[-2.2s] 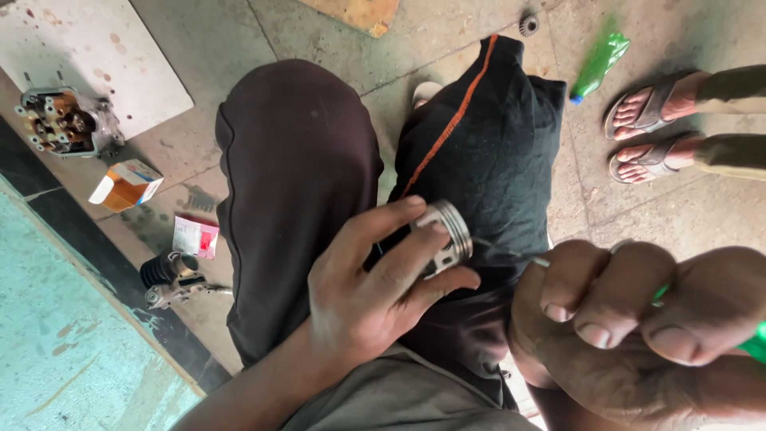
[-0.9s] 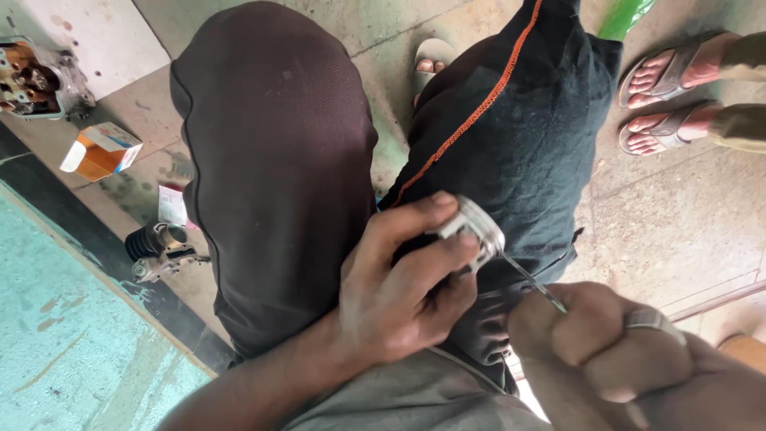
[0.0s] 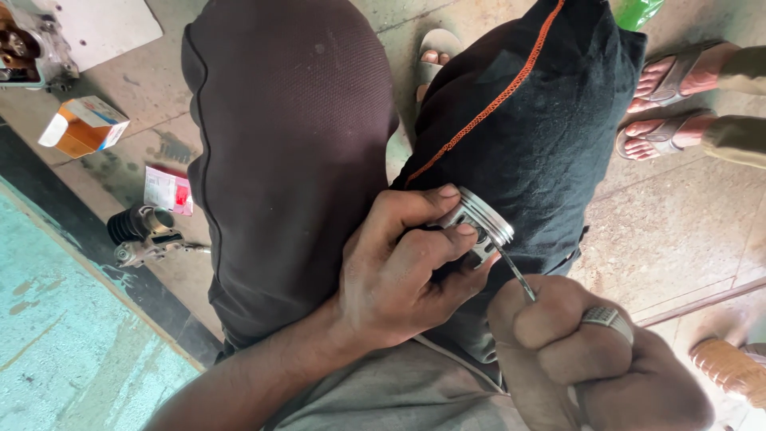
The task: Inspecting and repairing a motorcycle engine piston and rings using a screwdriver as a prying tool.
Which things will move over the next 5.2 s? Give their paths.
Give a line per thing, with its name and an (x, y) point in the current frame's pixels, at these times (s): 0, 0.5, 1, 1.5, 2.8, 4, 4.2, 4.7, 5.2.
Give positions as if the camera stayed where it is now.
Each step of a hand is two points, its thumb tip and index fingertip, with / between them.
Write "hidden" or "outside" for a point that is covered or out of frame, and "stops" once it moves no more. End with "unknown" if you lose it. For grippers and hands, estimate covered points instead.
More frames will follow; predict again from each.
silver metal piston: (479, 225) (476, 227) (475, 225) (472, 225) (483, 279) (475, 281) (473, 279) (495, 273) (526, 280)
green-handled screwdriver: (529, 293) (508, 274) (537, 278) (542, 277) (598, 302) (569, 288) (574, 286) (599, 308) (615, 321)
left hand: (494, 255)/(459, 236) (482, 250)/(459, 238) (485, 255)/(463, 245) (489, 255)/(456, 239) (469, 296)/(485, 249) (466, 286)/(478, 286) (470, 286)/(478, 299) (501, 293)/(504, 303) (514, 312)/(514, 268)
right hand: (524, 336)/(529, 351) outside (558, 325)/(618, 357) (547, 275)/(563, 269) (566, 303)/(556, 289) (505, 284)/(513, 297) (501, 286)/(502, 298) (519, 283)/(532, 299) (542, 291)/(558, 306)

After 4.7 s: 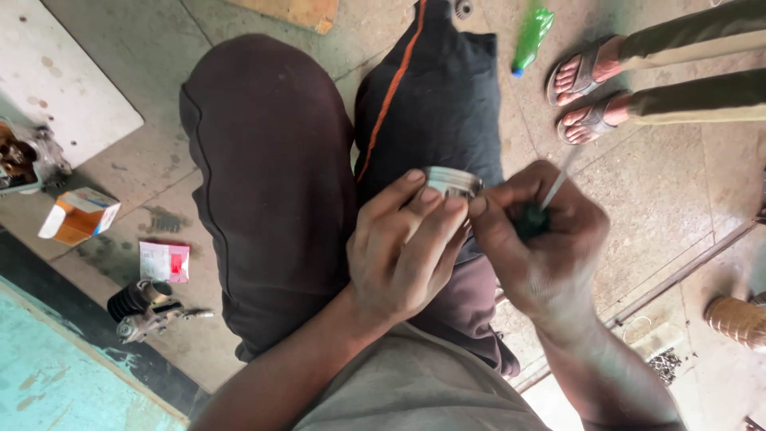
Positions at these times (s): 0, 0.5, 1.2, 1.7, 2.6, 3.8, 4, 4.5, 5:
silver metal piston: (451, 186) (478, 188) (488, 179) (484, 176) (485, 175) (488, 172) (491, 173) (485, 171) (481, 175)
green-handled screwdriver: (546, 201) (562, 209) (580, 176) (544, 257) (563, 218) (583, 208) (585, 188) (579, 209) (576, 213)
left hand: (465, 210)/(458, 198) (480, 223)/(461, 172) (496, 218)/(488, 180) (480, 206)/(479, 162) (480, 206)/(483, 176) (488, 197)/(489, 162) (488, 202)/(491, 169) (484, 199)/(489, 168) (481, 198)/(482, 166)
right hand: (480, 201)/(493, 211) (499, 201)/(515, 210) (508, 203)/(515, 214) (490, 203)/(508, 195) (497, 202)/(507, 208) (504, 191)/(508, 213) (512, 192)/(508, 208) (502, 195)/(504, 213) (495, 201)/(514, 194)

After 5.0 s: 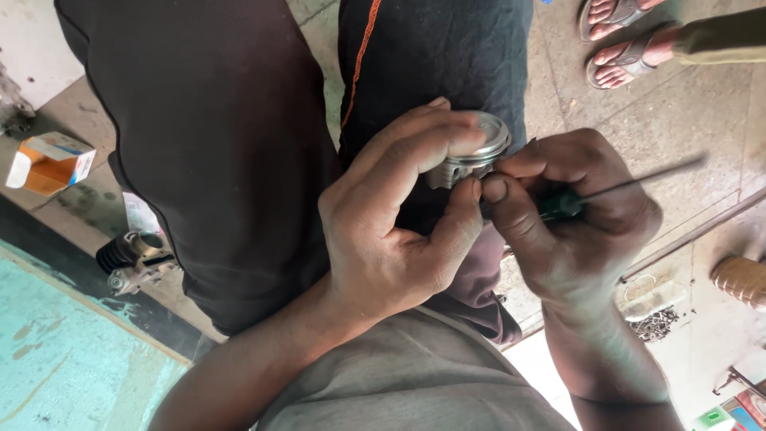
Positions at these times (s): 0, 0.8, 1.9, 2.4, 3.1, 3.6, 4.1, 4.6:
silver metal piston: (473, 148) (460, 137) (451, 130) (449, 140) (457, 139) (464, 142) (448, 138) (433, 137)
green-handled screwdriver: (592, 194) (561, 212) (605, 156) (586, 234) (561, 195) (569, 174) (568, 167) (564, 151)
left hand: (473, 177)/(473, 137) (460, 161)/(452, 125) (435, 161)/(421, 140) (458, 182)/(439, 169) (453, 177)/(449, 158) (462, 172)/(460, 176) (452, 171)/(435, 152) (426, 173)/(403, 149)
right hand: (492, 178)/(515, 168) (478, 160)/(501, 161) (561, 144)/(556, 129) (481, 180)/(504, 174) (480, 162)/(491, 169) (492, 169)/(499, 183) (473, 167)/(478, 169) (539, 162)/(536, 119)

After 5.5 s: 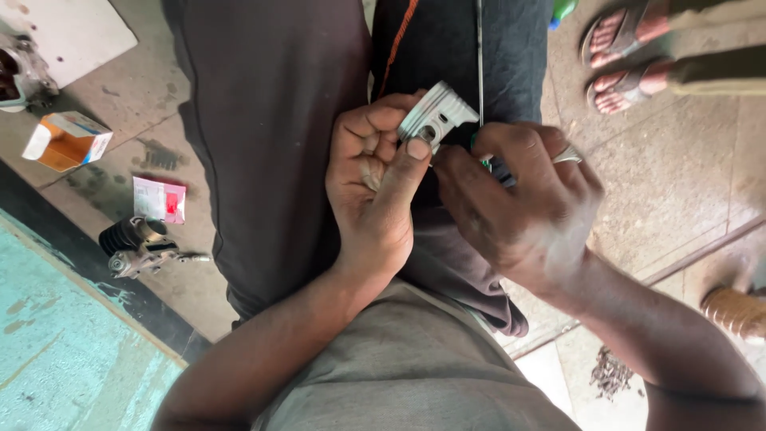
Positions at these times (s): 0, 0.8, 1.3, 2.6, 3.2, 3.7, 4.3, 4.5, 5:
silver metal piston: (437, 117) (446, 125) (468, 132) (469, 133) (472, 136) (467, 133) (471, 132) (467, 130) (464, 124)
green-handled screwdriver: (481, 102) (500, 108) stops
small wire circlip: (432, 163) (461, 168) (480, 171) (495, 161) (482, 166) (477, 159) hidden hidden hidden
left hand: (420, 150)/(407, 136) (435, 162)/(416, 135) (468, 174)/(460, 123) (472, 168)/(461, 127) (476, 169)/(469, 134) (475, 164)/(466, 132) (473, 170)/(464, 131) (468, 167)/(457, 130) (462, 165)/(450, 118)
right hand: (441, 164)/(451, 152) (501, 175)/(514, 169) (503, 165)/(551, 116) (510, 167)/(515, 151) (504, 159)/(549, 117) (491, 163)/(499, 142) (487, 158)/(499, 144) (483, 153)/(497, 141) (469, 150)/(491, 143)

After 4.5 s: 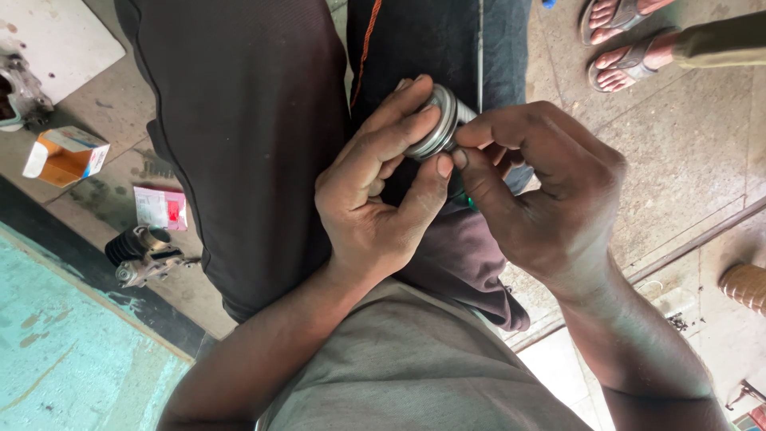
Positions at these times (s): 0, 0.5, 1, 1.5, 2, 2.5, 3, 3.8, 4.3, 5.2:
silver metal piston: (439, 122) (435, 116) (432, 118) (439, 122) (447, 130) (448, 129) (445, 121) (459, 121) (452, 122) (451, 121)
small wire circlip: hidden hidden hidden (455, 148) (458, 152) (460, 157) (453, 150) (471, 154) (475, 151) (483, 145)
left hand: (443, 160)/(428, 123) (436, 159)/(420, 110) (437, 160)/(419, 117) (445, 157)/(429, 120) (453, 164)/(450, 133) (457, 162)/(446, 133) (446, 160)/(433, 122) (459, 161)/(445, 114) (456, 156)/(449, 122) (463, 164)/(442, 114)
right hand: (458, 146)/(470, 133) (443, 143)/(464, 134) (479, 140)/(489, 142) (467, 141)/(471, 143) (477, 156)/(484, 166) (470, 148)/(479, 157) (451, 145)/(484, 133) (479, 151)/(495, 163) (478, 148)/(487, 164) (506, 142)/(501, 149)

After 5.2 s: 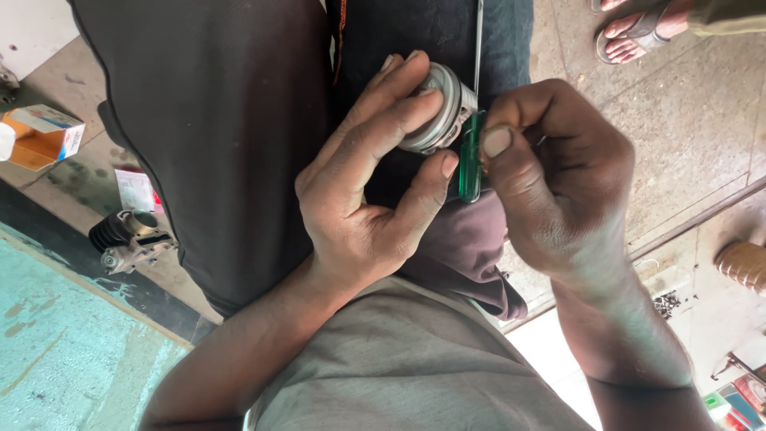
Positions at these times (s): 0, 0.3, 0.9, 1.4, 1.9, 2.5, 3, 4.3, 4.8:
silver metal piston: (440, 109) (431, 106) (422, 113) (419, 109) (415, 109) (409, 107) (409, 114) hidden (497, 100)
small wire circlip: (476, 135) (458, 150) (442, 147) (429, 152) (427, 151) hidden hidden hidden hidden
left hand: (454, 157)/(431, 101) (447, 154)/(420, 102) (439, 159)/(418, 103) (433, 153)/(412, 103) (427, 151)/(405, 106) (421, 154)/(397, 108) (421, 163)/(396, 109) (383, 140)/(380, 83) (510, 153)/(506, 55)
right hand: (501, 133)/(496, 139) (489, 144)/(488, 143) (454, 137)/(463, 142) (444, 125)/(456, 122) (439, 127)/(451, 127) (423, 184)/(430, 159) (445, 181)/(460, 158) (388, 179)/(363, 145) (517, 146)/(525, 123)

